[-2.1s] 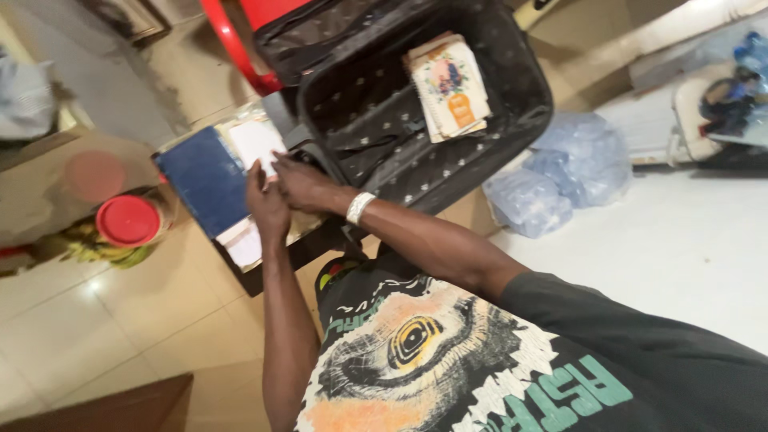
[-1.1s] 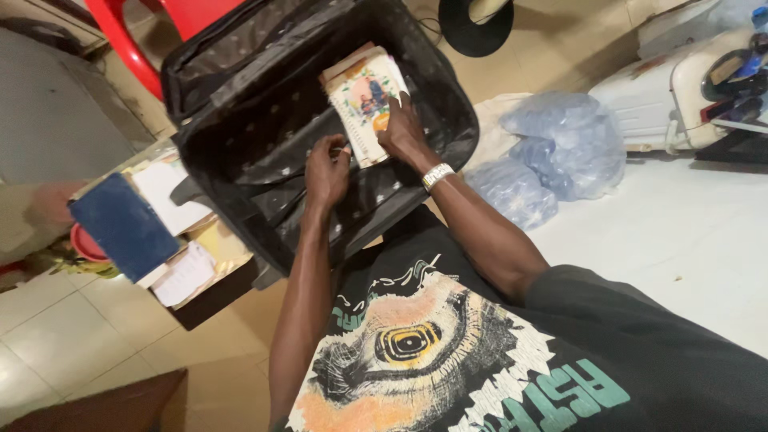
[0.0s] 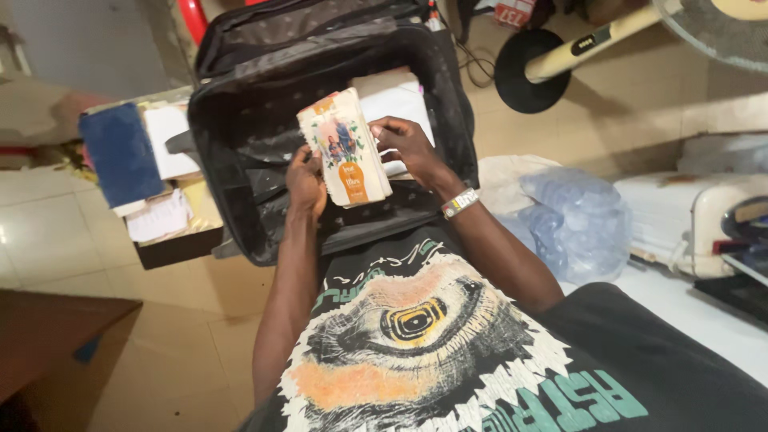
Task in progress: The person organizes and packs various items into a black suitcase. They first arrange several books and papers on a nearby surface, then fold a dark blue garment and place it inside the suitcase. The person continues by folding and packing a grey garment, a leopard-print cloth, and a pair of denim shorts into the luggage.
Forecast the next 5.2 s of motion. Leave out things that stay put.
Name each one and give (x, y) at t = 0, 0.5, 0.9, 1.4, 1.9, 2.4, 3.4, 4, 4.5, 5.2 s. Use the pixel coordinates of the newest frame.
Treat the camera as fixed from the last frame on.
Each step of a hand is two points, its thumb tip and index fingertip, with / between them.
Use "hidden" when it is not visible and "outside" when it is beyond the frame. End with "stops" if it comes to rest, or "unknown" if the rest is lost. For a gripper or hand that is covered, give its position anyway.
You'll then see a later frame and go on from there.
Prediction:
floral spiral notebook with orange label: (344, 149) (284, 195) (259, 215) (228, 201) (137, 195) (109, 174) (105, 147) (73, 150) stops
large white paper sheets: (394, 106) (394, 106) (394, 106) (394, 106) (394, 106) (394, 106) (394, 106) (394, 106) (394, 106) (352, 109)
left hand: (318, 150)/(321, 142) (269, 178)/(297, 168) (266, 202)/(286, 191) (210, 190)/(244, 179) (125, 188)/(124, 174) (104, 202)/(90, 183) (111, 176)/(86, 159) (87, 147)/(97, 132) (197, 138)/(171, 89) (297, 150)/(287, 134)
right hand: (372, 133)/(363, 132) (274, 191)/(275, 185) (251, 214)/(253, 202) (189, 211)/(202, 189) (108, 212)/(118, 185) (126, 176)/(120, 147) (138, 173)/(136, 136) (100, 137)/(103, 133) (191, 107)/(152, 102) (349, 120)/(373, 104)

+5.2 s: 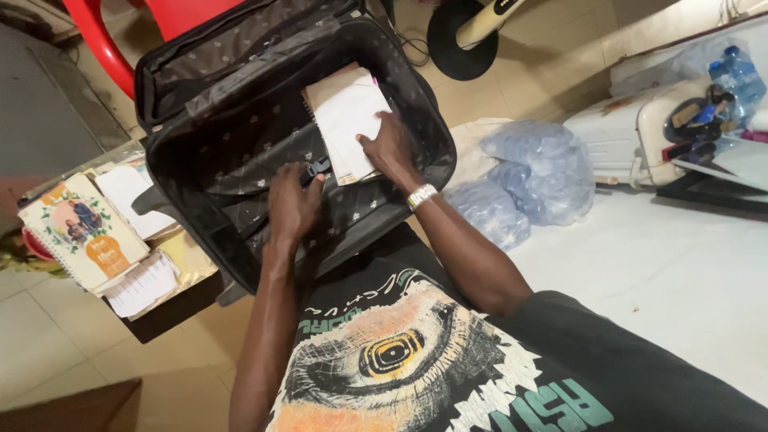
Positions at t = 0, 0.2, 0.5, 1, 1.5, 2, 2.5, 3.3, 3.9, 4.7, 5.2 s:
large white paper sheets: (353, 125) (356, 129) (358, 131) (365, 141) (357, 147) (342, 168) (331, 182) (272, 201) (254, 225) (179, 276) (103, 321)
colourful printed flyer: hidden hidden hidden hidden (374, 102) (364, 123) (366, 139) (369, 164) (314, 196) (230, 236) (140, 262)
left hand: (320, 178)/(304, 165) (341, 178)/(327, 167) (348, 173)/(334, 163) (347, 163)/(336, 158) (337, 164)/(324, 162) (323, 184)/(317, 187) (309, 195)/(295, 188) (273, 214)/(291, 196) (256, 223)/(283, 195) (157, 255)/(203, 226) (93, 293)/(145, 253)
right hand: (356, 137)/(375, 116) (368, 135)/(395, 97) (384, 136)/(393, 116) (393, 142)/(398, 124) (377, 153)/(382, 133) (367, 171)/(370, 137) (371, 158)/(386, 142) (380, 161)/(388, 138) (320, 191)/(315, 169) (206, 254)/(205, 242) (116, 297)/(120, 285)

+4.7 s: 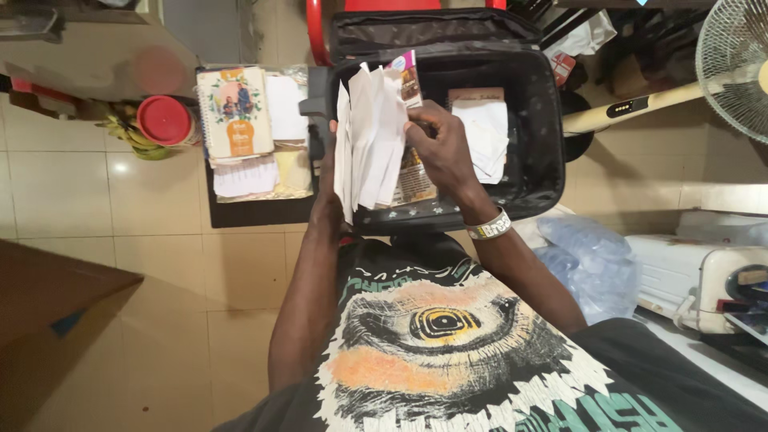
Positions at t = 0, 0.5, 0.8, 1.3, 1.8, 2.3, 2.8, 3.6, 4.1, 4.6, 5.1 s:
large white paper sheets: (366, 138) (300, 142) (301, 146) (306, 167) (287, 155) (274, 153) (239, 126) (263, 112) (279, 100) (293, 89) (293, 89)
colourful printed flyer: (410, 130) (344, 112) (323, 105) (328, 109) (321, 103) (301, 98) (300, 114) (301, 84) (307, 69) (322, 57) (322, 57)
left hand: (334, 123)/(371, 121) (274, 127)/(315, 121) (279, 132)/(311, 124) (268, 155)/(299, 169) (212, 156)/(246, 154) (251, 147)/(251, 148) (220, 122)/(221, 119) (239, 108)/(239, 102) (252, 102)/(240, 90) (385, 83)/(369, 52) (431, 112)/(409, 80)
right hand: (405, 127)/(397, 122) (338, 121)/(335, 117) (311, 141)/(316, 123) (323, 140)/(326, 138) (324, 142)/(315, 132) (305, 134)/(299, 131) (323, 110)/(322, 67) (309, 108)/(312, 94) (314, 107)/(322, 93) (377, 62)/(339, 62) (463, 80)/(418, 86)

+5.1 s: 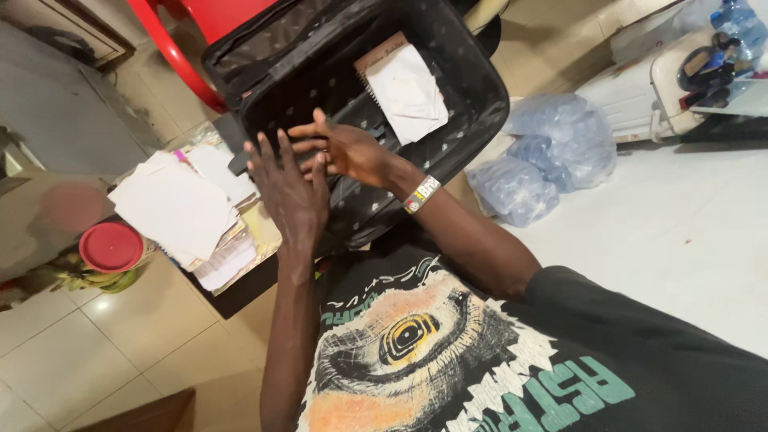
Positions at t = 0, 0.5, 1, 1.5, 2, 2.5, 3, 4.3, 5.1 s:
small folded white papers: (407, 94) (399, 107) (397, 118) (391, 145) (365, 155) (334, 158) (292, 195) (177, 274) (176, 239)
left hand: (320, 156)/(284, 136) (379, 160)/(365, 154) (387, 142)/(375, 143) (376, 164)/(371, 163) (354, 178)/(345, 172) (310, 198)/(299, 186) (250, 224)/(227, 208) (124, 327)/(124, 300) (139, 271)/(120, 262)
right hand: (327, 116)/(295, 137) (405, 115)/(429, 76) (421, 114)/(422, 104) (417, 124)/(414, 121) (396, 132)/(388, 124) (383, 122)/(369, 112) (317, 177)/(313, 163) (166, 243)/(168, 249) (168, 253)/(163, 220)

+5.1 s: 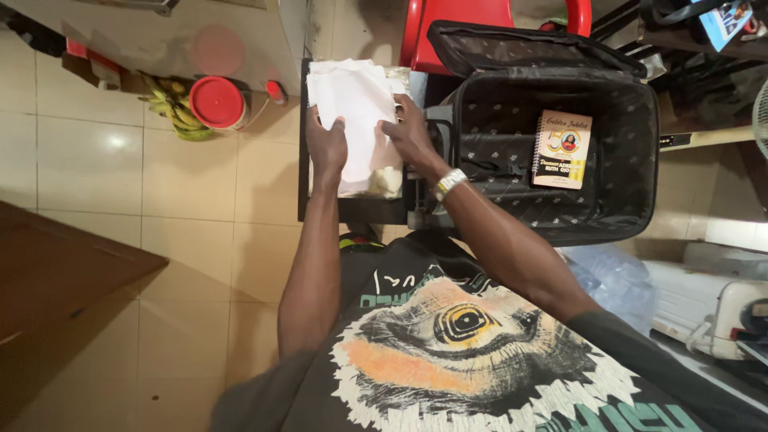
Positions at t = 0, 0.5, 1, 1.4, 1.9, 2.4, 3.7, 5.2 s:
small folded white papers: (355, 120) (351, 110) (352, 92) (339, 88) stops
Golden Jubilee spiral notebook: (562, 150) (562, 150) (562, 150) (562, 150) (574, 125) (546, 127) (471, 157) (362, 191)
left hand: (340, 119)/(328, 102) (337, 113)/(311, 95) (377, 111)/(365, 97) (501, 114)/(489, 114) (566, 147)/(561, 122) (562, 160)/(552, 144) (455, 165)/(450, 153) (310, 209)/(328, 176)
right hand: (379, 122)/(388, 97) (368, 126)/(396, 80) (398, 115)/(408, 90) (518, 107)/(518, 101) (561, 136)/(595, 123) (548, 140)/(581, 128) (502, 159)/(506, 127) (386, 223)/(397, 163)

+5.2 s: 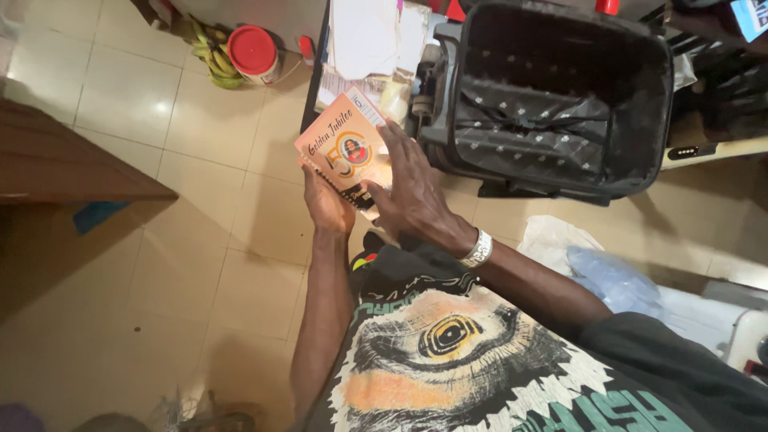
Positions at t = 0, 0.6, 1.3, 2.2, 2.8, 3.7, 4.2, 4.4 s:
Golden Jubilee spiral notebook: (349, 151) (332, 90) (326, 26) (390, 27) (393, 36) (405, 13) stops
left hand: (298, 162)/(322, 135) (271, 121)/(306, 100) (272, 59)/(301, 50) (363, 41)/(364, 27) (373, 60)/(364, 38) (364, 41)/(357, 5) (293, 55)/(290, 15) (264, 23)/outside
right hand: (366, 184)/(384, 124) (319, 170)/(313, 108) (318, 79)/(304, 39) (413, 41)/(418, 28) (402, 59)/(422, 43) (395, 12)/(345, 3) outside outside

